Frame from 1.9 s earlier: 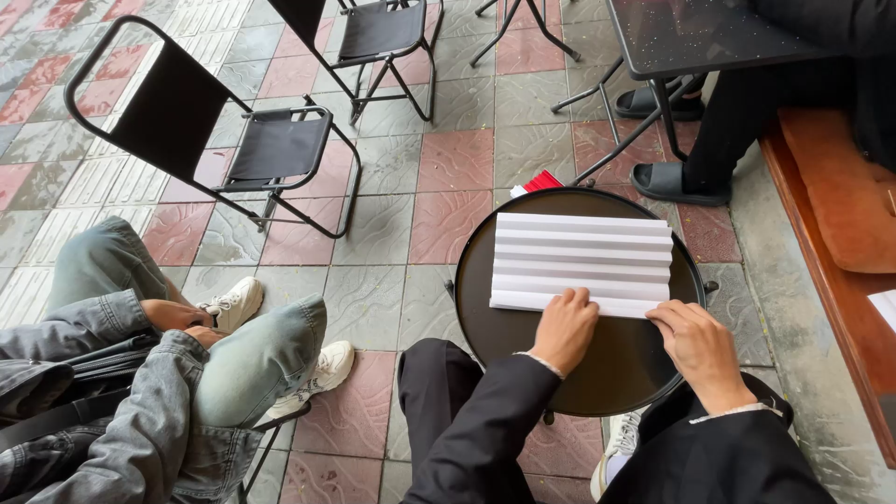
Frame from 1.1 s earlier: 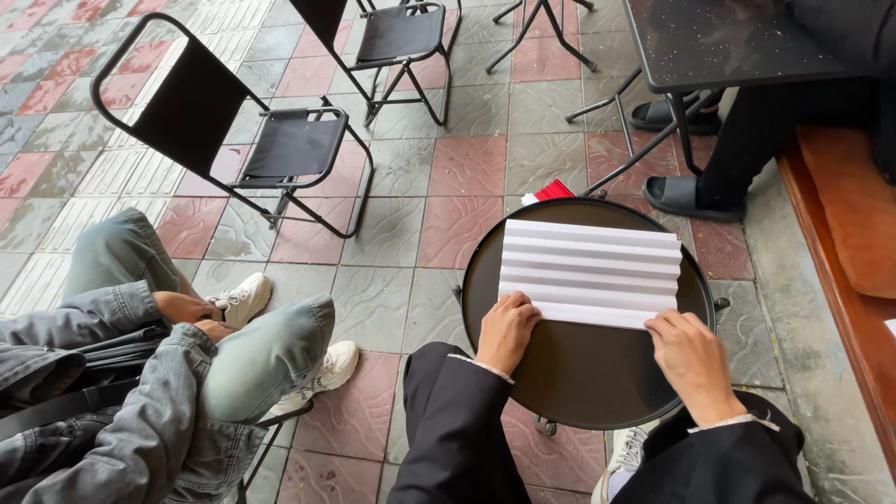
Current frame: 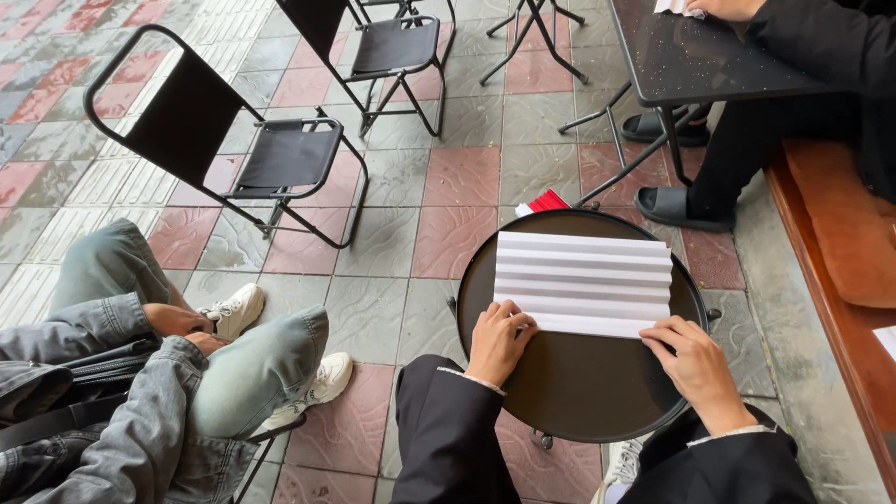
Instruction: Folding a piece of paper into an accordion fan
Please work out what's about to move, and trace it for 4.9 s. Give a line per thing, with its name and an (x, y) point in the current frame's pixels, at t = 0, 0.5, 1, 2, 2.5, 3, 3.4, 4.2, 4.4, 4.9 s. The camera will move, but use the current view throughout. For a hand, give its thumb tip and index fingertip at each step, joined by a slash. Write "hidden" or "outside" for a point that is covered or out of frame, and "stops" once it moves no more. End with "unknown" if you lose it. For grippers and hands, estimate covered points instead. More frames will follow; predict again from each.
left hand: (535, 324)/(531, 327) (621, 339)/(626, 337) (608, 331)/(609, 333) (629, 336)/(610, 323) (581, 333)/(581, 325) (509, 323)/(524, 316) (525, 325)/(531, 314) (561, 326)/(564, 321) (560, 323)/(565, 318) (511, 315)/(532, 302)
right hand: (646, 341)/(643, 337) (643, 340)/(642, 334) (639, 339)/(636, 329) (639, 331)/(636, 323) (638, 339)/(633, 324) (643, 333)/(626, 319) (625, 324)/(618, 322) (598, 330)/(593, 315) (588, 325)/(578, 315) (672, 311)/(650, 292)

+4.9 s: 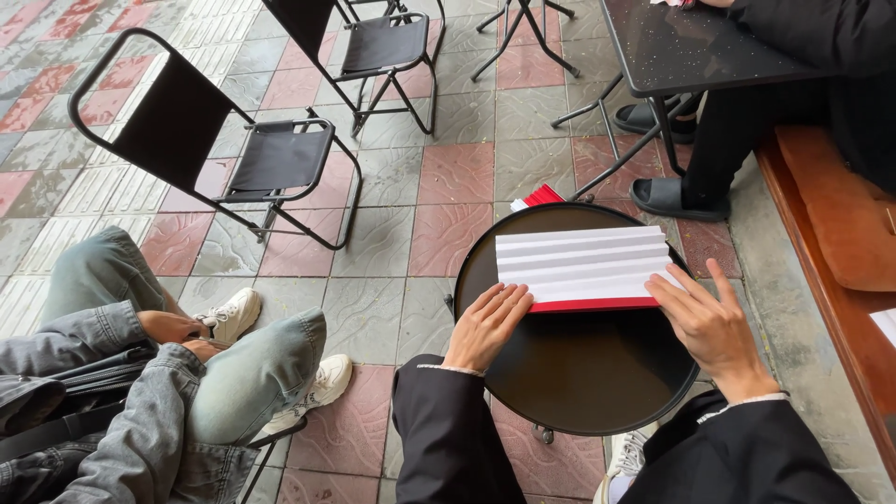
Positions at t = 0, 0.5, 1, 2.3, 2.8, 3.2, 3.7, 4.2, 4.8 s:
red and white pleated paper: (584, 269) (595, 255) (612, 174) (576, 269) stops
left hand: (509, 310)/(530, 296) (499, 299)/(515, 283) (596, 337)/(589, 301) (555, 346)/(555, 312) (537, 342)/(532, 307) (544, 328)/(538, 306) (607, 328)/(605, 321) (611, 324)/(605, 324) (603, 323)/(601, 321)
right hand: (671, 301)/(648, 283) (738, 284)/(771, 258) (637, 249)/(638, 219) (631, 357)/(642, 313) (636, 353)/(644, 313) (637, 334)/(637, 326) (635, 330)/(635, 328) (635, 324)/(645, 331) (632, 327)/(636, 327)

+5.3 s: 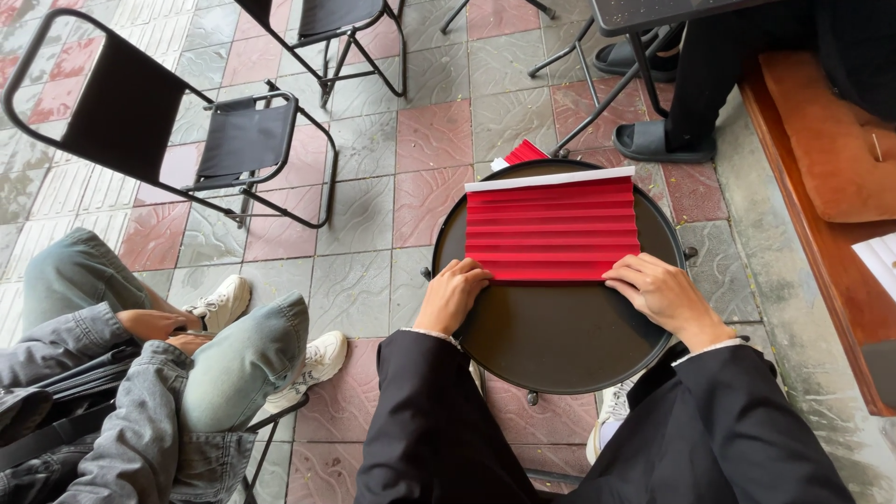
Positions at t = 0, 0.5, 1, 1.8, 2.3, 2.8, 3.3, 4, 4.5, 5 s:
red and white pleated paper: (552, 227) (550, 225) (551, 231) (545, 235) (538, 228) (550, 231) (546, 240) (542, 239) (557, 243) (563, 241)
left hand: (488, 282)/(489, 282) (506, 288)/(513, 274) (527, 282)/(530, 272) (538, 280)/(540, 276) (507, 274)/(511, 269) (487, 278)/(494, 272) (502, 287)/(511, 279) (530, 291)/(539, 282) (543, 287)/(547, 280) (497, 287)/(509, 277)
right hand: (606, 283)/(608, 280) (581, 279)/(575, 271) (566, 290)/(573, 269) (567, 279)/(567, 272) (594, 269)/(591, 263) (628, 270)/(622, 263) (596, 283)/(589, 275) (576, 285)/(567, 274) (563, 288)/(556, 278) (572, 285)/(565, 272)

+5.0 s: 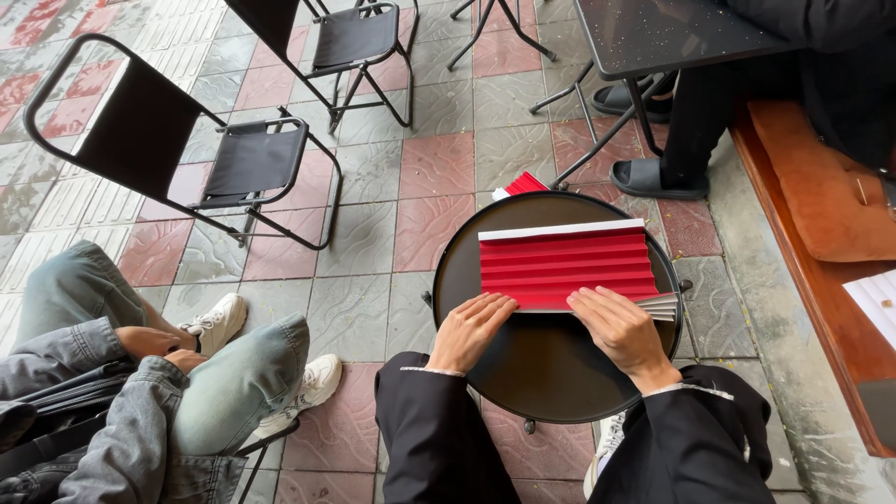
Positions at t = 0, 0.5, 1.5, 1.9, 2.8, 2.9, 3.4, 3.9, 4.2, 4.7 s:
red and white pleated paper: (567, 269) (552, 268) (546, 264) (548, 265) (562, 246) (565, 216) (557, 273) (559, 269) stops
left hand: (502, 312)/(514, 302) (534, 313)/(542, 304) (524, 311)/(527, 298) (528, 311)/(532, 296) (533, 321)/(542, 306) (547, 318)/(548, 304) (549, 321)/(545, 311) (536, 315)/(535, 316) stops
right hand: (576, 312)/(569, 299) (564, 313)/(558, 300) (620, 309)/(608, 299) (613, 306)/(601, 298) (551, 289)/(564, 297) (565, 283)/(571, 287) (576, 316)/(566, 302) (567, 317)/(557, 309) (563, 316)/(556, 311) (553, 316)/(555, 314)

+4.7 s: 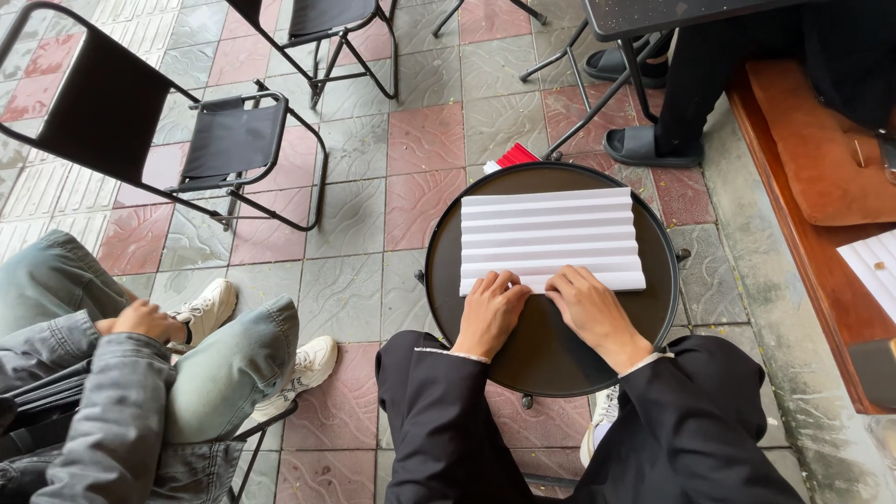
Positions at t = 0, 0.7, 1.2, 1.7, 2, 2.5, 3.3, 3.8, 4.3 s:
red and white pleated paper: (550, 241) (549, 243) (546, 243) (548, 245) (545, 245) (528, 245) (527, 244) (528, 249) (536, 246)
left hand: (527, 292)/(525, 295) (570, 292)/(568, 295) (533, 293)/(534, 296) (483, 297)/(481, 299) (502, 296)/(491, 295) (554, 294)/(548, 294) (559, 293)/(548, 289) (550, 295)/(549, 294) (551, 293)/(548, 292)
right hand: (548, 294)/(550, 291) (617, 290)/(620, 289) (616, 290)/(619, 288) (616, 292)/(619, 289) (612, 294)/(615, 291) (586, 295)/(587, 294) stops

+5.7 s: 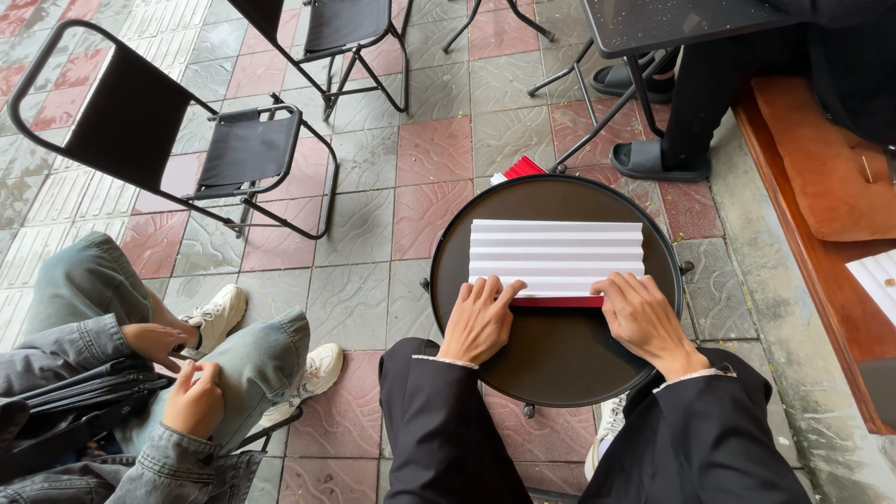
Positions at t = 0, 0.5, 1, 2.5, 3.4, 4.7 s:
red and white pleated paper: (556, 262) (554, 265) (551, 261) (527, 269) (535, 265) (578, 263)
left hand: (503, 308)/(520, 286) (519, 303)/(524, 286) (533, 302)/(541, 288) (537, 300)/(543, 291) (539, 302)/(543, 295) (519, 298)/(526, 289)
right hand: (609, 294)/(598, 295) (592, 308)/(590, 293) (584, 297)/(580, 287) (597, 298)/(588, 290) (581, 300)/(575, 286) (586, 297)/(575, 285)

